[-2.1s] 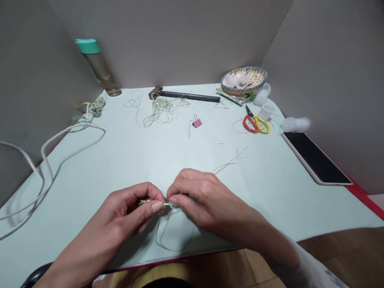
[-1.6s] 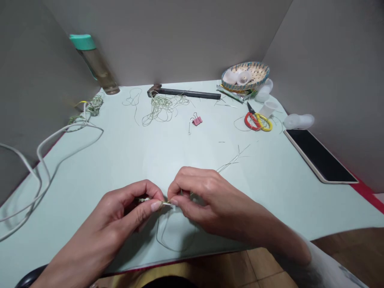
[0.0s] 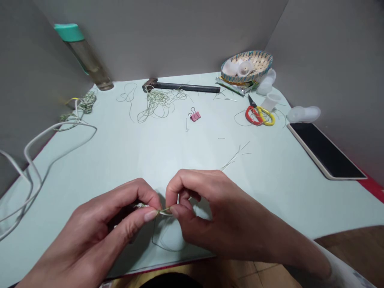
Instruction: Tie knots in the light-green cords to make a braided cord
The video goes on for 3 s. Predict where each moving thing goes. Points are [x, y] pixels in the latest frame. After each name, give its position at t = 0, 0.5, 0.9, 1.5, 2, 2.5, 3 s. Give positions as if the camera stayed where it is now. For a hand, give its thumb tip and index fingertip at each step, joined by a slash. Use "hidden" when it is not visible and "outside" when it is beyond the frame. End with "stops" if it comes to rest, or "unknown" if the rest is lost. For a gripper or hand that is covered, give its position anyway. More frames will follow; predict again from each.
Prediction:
light-green braided cord with loose strands: [163, 211] [158, 224] [161, 229] [158, 221] [155, 218] [156, 209] [158, 201]
right hand: [178, 214]/[174, 217] [180, 214]/[167, 233] [177, 232]/[166, 234] [165, 212]/[170, 213] [168, 197]/[172, 195] [173, 184]/[177, 182] [167, 215]/[162, 212]

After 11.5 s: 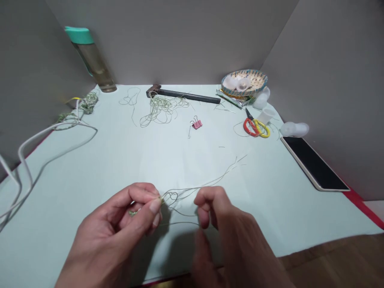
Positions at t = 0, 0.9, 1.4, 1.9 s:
light-green braided cord with loose strands: [166, 198] [172, 191] [175, 189] [177, 198]
left hand: [164, 197]/[152, 213] [167, 189]/[162, 197] [172, 188]/[164, 200] [173, 199]/[163, 214]
right hand: [202, 229]/[196, 206] [224, 190]/[210, 193] [231, 230]/[216, 225] unknown

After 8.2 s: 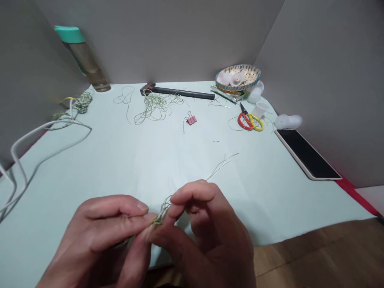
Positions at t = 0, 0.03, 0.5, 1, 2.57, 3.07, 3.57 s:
light-green braided cord with loose strands: [159, 219] [159, 219] [158, 220] [151, 211] hidden hidden [139, 238]
left hand: [139, 227]/[149, 228] [139, 228]/[149, 229] [139, 226]/[146, 221] unknown
right hand: [148, 226]/[172, 206] [148, 226]/[172, 205] [151, 226]/[157, 218] [155, 224]/[162, 239] unknown

